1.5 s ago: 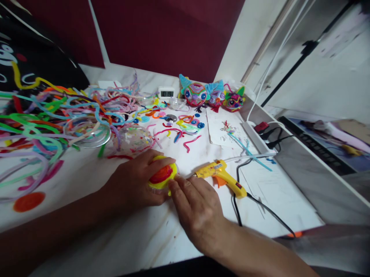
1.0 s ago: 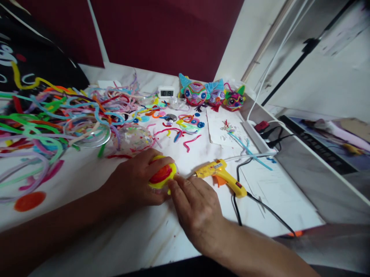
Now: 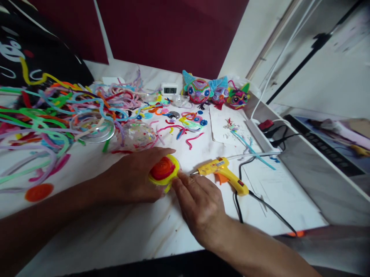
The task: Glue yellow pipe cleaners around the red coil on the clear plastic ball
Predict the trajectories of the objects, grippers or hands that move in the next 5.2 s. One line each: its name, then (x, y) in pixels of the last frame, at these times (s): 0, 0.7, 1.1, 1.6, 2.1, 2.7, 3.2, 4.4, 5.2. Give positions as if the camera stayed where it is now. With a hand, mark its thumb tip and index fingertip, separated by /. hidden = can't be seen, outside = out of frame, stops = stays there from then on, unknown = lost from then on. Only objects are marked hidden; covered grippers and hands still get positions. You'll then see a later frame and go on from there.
left hand: (159, 183)/(172, 153) (163, 184)/(173, 153) (164, 184)/(172, 155) (166, 184)/(172, 156) (169, 185)/(172, 155) (160, 193)/(176, 157) (165, 188)/(174, 155) (163, 188)/(178, 152) (160, 199)/(176, 161)
right hand: (182, 184)/(172, 182) (182, 185)/(174, 185) (183, 185)/(175, 186) (184, 185)/(177, 185) (184, 188)/(178, 185) (181, 190)/(176, 185) (183, 187)/(178, 184) (175, 194)/(175, 170) (173, 193)/(170, 172)

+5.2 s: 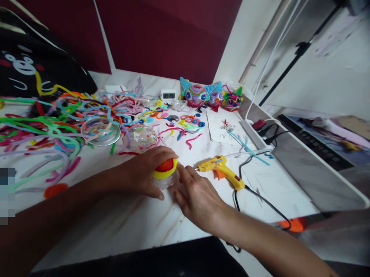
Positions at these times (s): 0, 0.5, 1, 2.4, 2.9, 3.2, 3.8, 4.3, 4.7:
clear plastic ball with red and yellow coil: (166, 172) (167, 168) (168, 162) (168, 161) (169, 163) stops
yellow hot glue gun: (220, 166) (220, 166) (216, 164) (218, 153) (218, 156) (220, 159) (221, 160) stops
left hand: (164, 196)/(177, 160) (166, 184)/(177, 156) (172, 183)/(175, 146) (176, 184)/(171, 144) (178, 184)/(173, 146) (178, 186)/(173, 145) stops
right hand: (176, 189)/(172, 170) (209, 173)/(201, 163) (224, 177)/(223, 175) (211, 164)/(212, 160) (212, 168)/(209, 162) (212, 169)/(211, 163) (213, 169)/(211, 164) stops

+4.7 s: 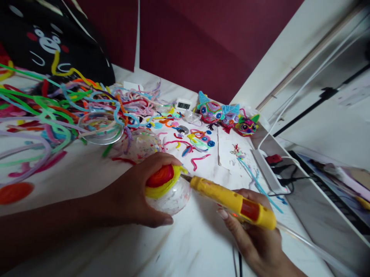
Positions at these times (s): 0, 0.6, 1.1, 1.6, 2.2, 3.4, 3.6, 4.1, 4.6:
clear plastic ball with red and yellow coil: (168, 189) (169, 191) (167, 191) (169, 193) (167, 192) (168, 196) stops
yellow hot glue gun: (235, 203) (235, 201) (237, 211) (236, 203) (238, 213) (239, 209) (241, 215) (241, 206) (242, 217)
left hand: (172, 222)/(179, 165) (173, 227)/(179, 167) (173, 228)/(179, 166) (172, 230)/(179, 167) (174, 229)/(179, 167) (171, 234)/(178, 168) (172, 234)/(179, 168) (170, 234)/(179, 169) (171, 228)/(179, 170)
right hand: (222, 213)/(224, 200) (224, 210)/(224, 199) (224, 216)/(227, 202) (225, 211)/(229, 200) (224, 217)/(228, 203) (227, 216)/(230, 204) (226, 217)/(231, 204) (225, 214)/(229, 204) (226, 222)/(231, 206)

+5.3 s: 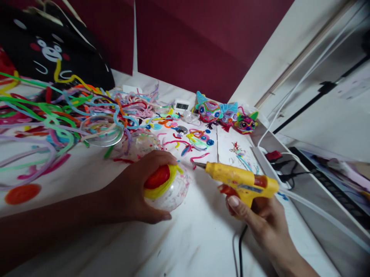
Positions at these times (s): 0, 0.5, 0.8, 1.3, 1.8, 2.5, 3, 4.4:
clear plastic ball with red and yellow coil: (166, 185) (164, 182) (164, 183) (166, 190) (167, 194) (167, 195) (166, 197) (165, 193)
yellow hot glue gun: (242, 182) (228, 179) (218, 187) (217, 190) stops
left hand: (170, 210)/(175, 164) (165, 203)/(174, 164) (166, 202)/(173, 165) (166, 207)/(177, 173) (166, 207)/(178, 176) (167, 207)/(177, 177) (163, 204)/(176, 180) (160, 205)/(169, 183)
right hand: (226, 194)/(229, 187) (221, 188)/(223, 180) (219, 195)/(217, 186) (200, 208)/(188, 186) (189, 207)/(175, 185) (186, 209)/(174, 186) (183, 212)/(171, 193) (174, 204)/(166, 207)

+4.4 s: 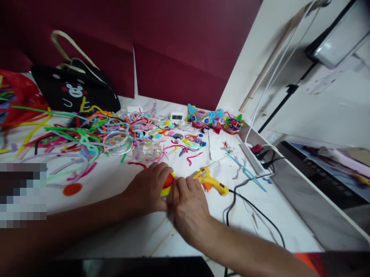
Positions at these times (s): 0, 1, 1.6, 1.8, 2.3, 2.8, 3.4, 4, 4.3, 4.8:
clear plastic ball with red and yellow coil: (168, 185) (165, 187) (166, 173) (171, 165) (180, 169) (173, 185) (164, 180) (161, 185) stops
yellow pipe cleaner: (96, 108) (96, 108) (96, 108) (96, 108) (96, 108) (96, 108) (96, 108) (96, 108) (91, 101) (84, 93)
left hand: (166, 197)/(171, 179) (163, 209)/(171, 169) (168, 192)/(166, 151) (174, 181)/(166, 143) (180, 186)/(184, 150) (170, 182)/(182, 165) (165, 207)/(162, 156) (131, 127)/(132, 124) unknown
right hand: (176, 192)/(170, 195) (187, 187)/(177, 182) (186, 181)/(181, 170) (184, 178)/(190, 157) (196, 180)/(191, 166) (184, 186)/(180, 174) (185, 176)/(185, 165) (188, 186)/(185, 174) (184, 191)/(178, 179) (182, 190)/(172, 186)

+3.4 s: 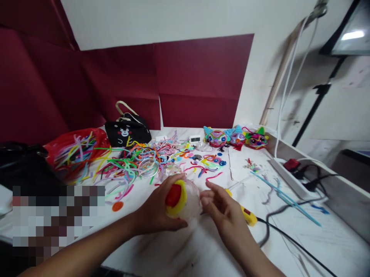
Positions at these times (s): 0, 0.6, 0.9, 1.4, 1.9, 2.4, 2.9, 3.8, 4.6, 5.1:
yellow pipe cleaner: (136, 142) (136, 142) (134, 137) (131, 132) (165, 122) (205, 179) (216, 184) (217, 186) (251, 268) (250, 239)
left hand: (186, 228)/(182, 176) (157, 154)/(158, 151) unknown
right hand: (200, 196)/(202, 185) (203, 206)/(199, 193) (200, 211)/(192, 198) (198, 211)/(188, 205) (209, 192)/(208, 182) (205, 187)/(202, 198) (235, 198)/(234, 212) (273, 224)/(282, 247) (212, 209)/(227, 241) (220, 193)/(220, 204)

